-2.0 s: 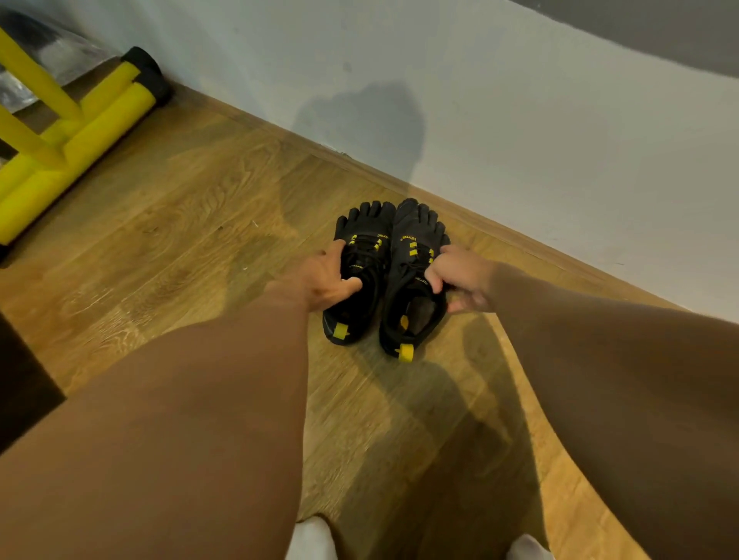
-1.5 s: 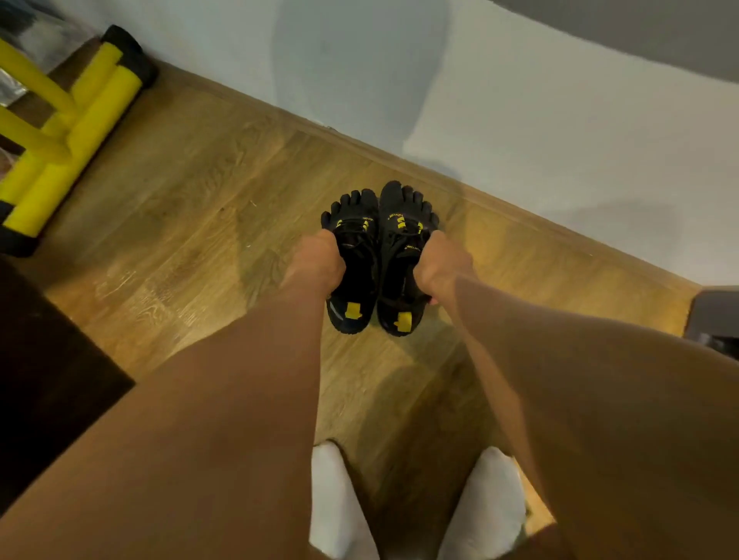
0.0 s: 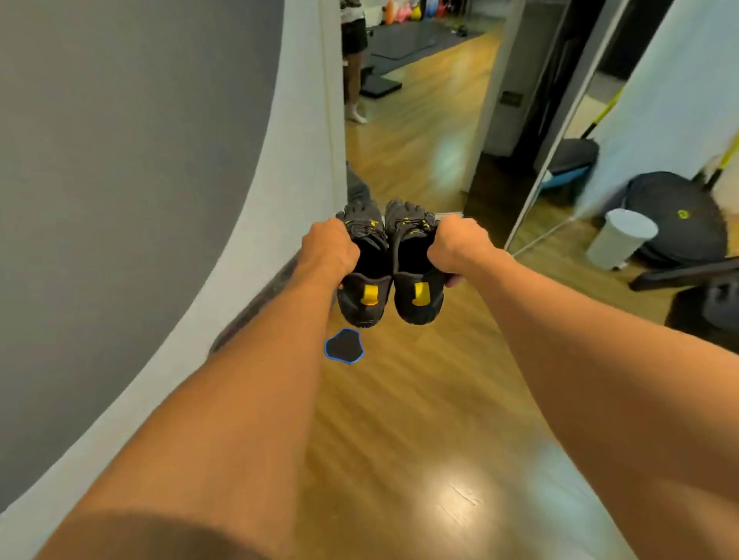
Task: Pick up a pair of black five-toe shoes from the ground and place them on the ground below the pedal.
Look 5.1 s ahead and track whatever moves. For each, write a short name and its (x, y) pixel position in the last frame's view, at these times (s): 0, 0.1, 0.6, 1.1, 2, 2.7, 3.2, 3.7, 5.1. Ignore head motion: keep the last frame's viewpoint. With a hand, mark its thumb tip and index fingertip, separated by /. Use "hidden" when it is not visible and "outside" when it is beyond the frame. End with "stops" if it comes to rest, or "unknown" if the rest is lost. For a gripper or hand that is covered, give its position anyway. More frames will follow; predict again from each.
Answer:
black five-toe shoe: (364, 263) (445, 259) outside outside outside outside outside outside outside
black five-toe shoe: (415, 261) (499, 263) outside outside outside outside outside outside outside
left hand: (339, 248)/(338, 245) (417, 241)/(415, 242) outside outside outside outside outside outside outside
right hand: (442, 250)/(441, 258) (521, 252)/(520, 255) outside outside outside outside outside outside outside

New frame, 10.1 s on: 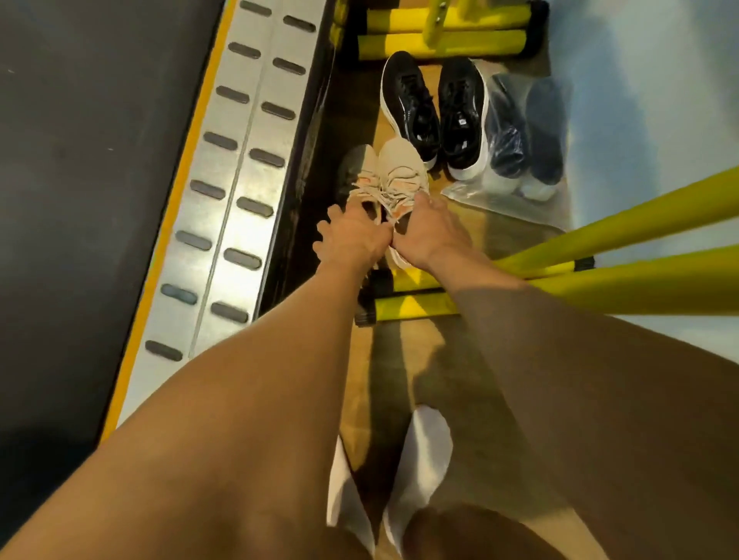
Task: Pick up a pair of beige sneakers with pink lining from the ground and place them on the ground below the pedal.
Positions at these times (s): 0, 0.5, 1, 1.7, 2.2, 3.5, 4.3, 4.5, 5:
beige sneaker with pink lining: (403, 191) (402, 190) (417, 179) outside hidden hidden hidden hidden hidden
left hand: (387, 222)/(353, 199) (385, 228)/(343, 204) (384, 208)/(344, 191) unknown
right hand: (388, 230)/(419, 192) (386, 230)/(424, 184) (412, 199)/(425, 178) unknown

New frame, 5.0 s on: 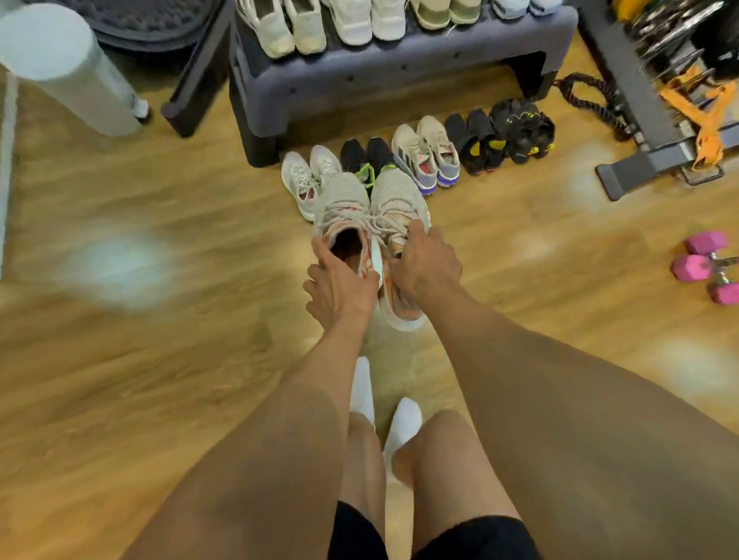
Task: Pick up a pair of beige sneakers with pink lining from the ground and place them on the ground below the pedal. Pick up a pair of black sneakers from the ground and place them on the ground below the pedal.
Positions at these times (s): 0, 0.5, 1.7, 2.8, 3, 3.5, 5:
beige sneaker with pink lining: (345, 237) (332, 249) (325, 253) (340, 322) (340, 322) hidden hidden
beige sneaker with pink lining: (401, 245) (363, 248) (348, 252) (382, 374) (382, 374) hidden hidden
left hand: (370, 267)/(312, 236) (352, 263)/(317, 253) (343, 259)/(322, 258) unknown
right hand: (388, 248)/(412, 229) (359, 254)/(367, 239) (345, 247)/(347, 230) unknown

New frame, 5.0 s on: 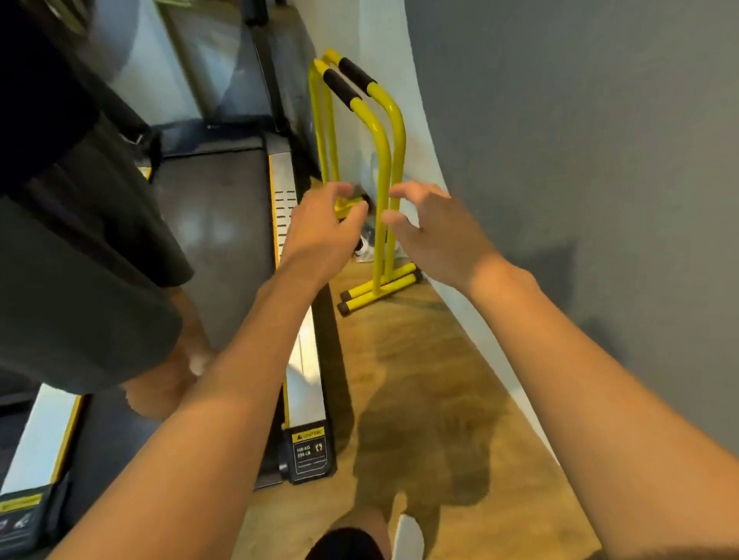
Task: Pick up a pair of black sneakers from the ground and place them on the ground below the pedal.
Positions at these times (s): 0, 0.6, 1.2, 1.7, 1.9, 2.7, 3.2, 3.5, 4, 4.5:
black sneaker with white sole: (336, 238) (336, 238) (336, 238) (329, 235) (330, 238) (333, 246) (326, 239) (305, 212) (245, 202) (146, 329)
black sneaker with white sole: (351, 236) (351, 236) (351, 236) (348, 232) (350, 233) (349, 242) (348, 241) (330, 213) (267, 195) (154, 289)
left hand: (361, 198)/(356, 184) (325, 149)/(318, 147) (332, 191)/(326, 191) (336, 234)/(331, 235) (337, 239)/(329, 241) (335, 251)/(331, 251) (322, 237)/(320, 241) (300, 203)/(296, 210) (253, 187)/(245, 197) (157, 313)/(144, 335)
right hand: (385, 208)/(386, 189) (332, 156)/(334, 150) (334, 196)/(339, 189) (340, 235)/(348, 229) (344, 241)/(353, 232) (346, 249)/(353, 238) (336, 229)/(342, 229) (317, 192)/(322, 190) (273, 167)/(277, 166) (168, 252)/(168, 251)

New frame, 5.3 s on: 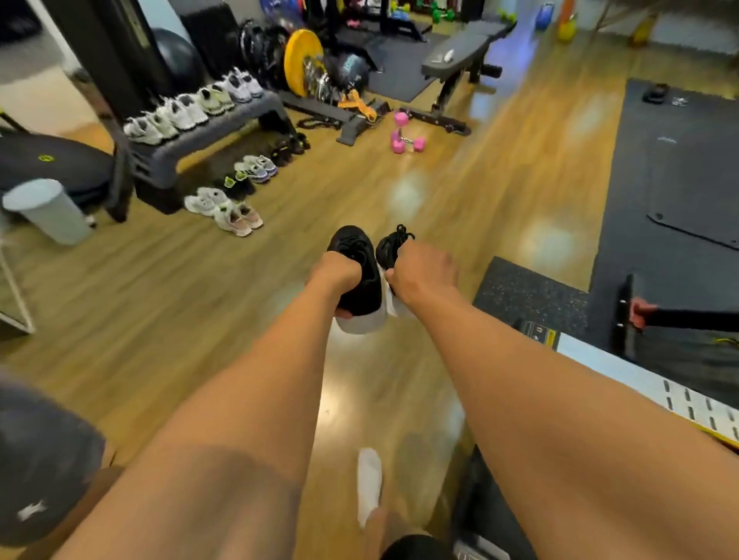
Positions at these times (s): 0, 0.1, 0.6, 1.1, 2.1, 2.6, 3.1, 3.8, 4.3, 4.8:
black sneaker with white sole: (357, 278) (331, 251) (270, 166) (248, 123) (233, 115) (252, 177) (256, 203) (255, 207) stops
black sneaker with white sole: (395, 263) (368, 239) (302, 163) (275, 123) (251, 120) (265, 179) (267, 205) (267, 206) (276, 212) (276, 212)
left hand: (351, 278)/(346, 282) (323, 244)/(318, 250) (261, 151)/(260, 156) (238, 106)/(238, 113) (229, 104)/(226, 108) (253, 171)/(248, 173) (259, 197)/(248, 199) (262, 204)/(253, 204) (233, 151)/(229, 156) (171, 104)/(166, 110)
right hand: (403, 262)/(407, 267) (371, 227)/(372, 230) (294, 132)/(298, 134) (263, 88)/(266, 90) (239, 88)/(245, 90) (260, 159)/(264, 160) (270, 191)/(270, 190) (272, 195)/(272, 192) (236, 148)/(235, 149) (177, 95)/(177, 97)

